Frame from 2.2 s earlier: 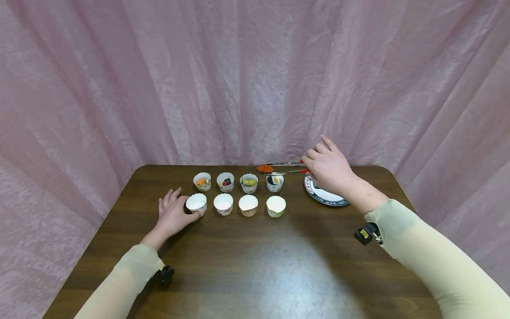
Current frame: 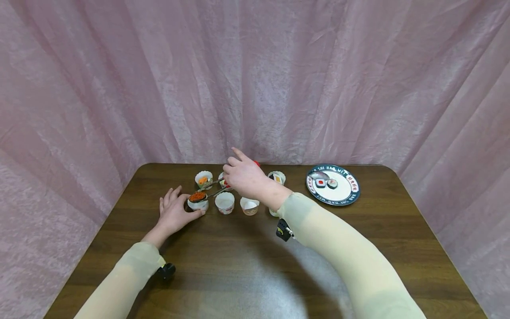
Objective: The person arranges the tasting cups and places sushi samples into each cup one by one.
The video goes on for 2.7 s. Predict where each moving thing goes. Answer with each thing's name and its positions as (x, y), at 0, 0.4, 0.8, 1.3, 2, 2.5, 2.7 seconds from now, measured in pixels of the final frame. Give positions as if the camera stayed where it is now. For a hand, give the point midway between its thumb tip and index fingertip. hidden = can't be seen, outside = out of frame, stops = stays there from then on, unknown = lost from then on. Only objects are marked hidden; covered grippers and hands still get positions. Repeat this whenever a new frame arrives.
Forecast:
metal tongs with red handles: (221, 186) (221, 187) (223, 184) (228, 181) (239, 179) (247, 177) (254, 178)
right hand: (229, 178) (230, 178) (233, 175) (239, 172) (247, 170) (257, 172) (264, 173)

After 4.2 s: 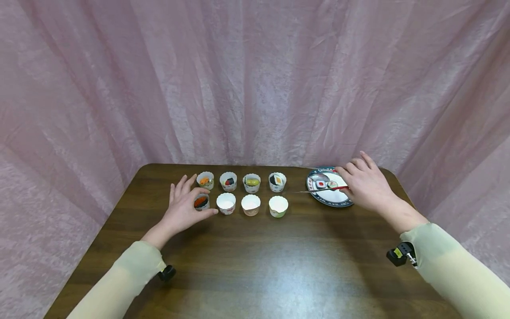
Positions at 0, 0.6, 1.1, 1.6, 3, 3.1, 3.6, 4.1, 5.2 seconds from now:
metal tongs with red handles: (330, 180) (344, 185) (351, 187) (355, 186) (357, 184) (357, 184) (358, 185) (358, 186) (352, 176)
sushi roll with pale pink and green center: (332, 185) (332, 185) (332, 185) (332, 185) (332, 185) (332, 185) (332, 185) (333, 184) (326, 174)
left hand: (211, 202) (222, 202) stops
right hand: (337, 178) (351, 184) (359, 187) (364, 187) (367, 186) (367, 187) (369, 189) (369, 191) (364, 178)

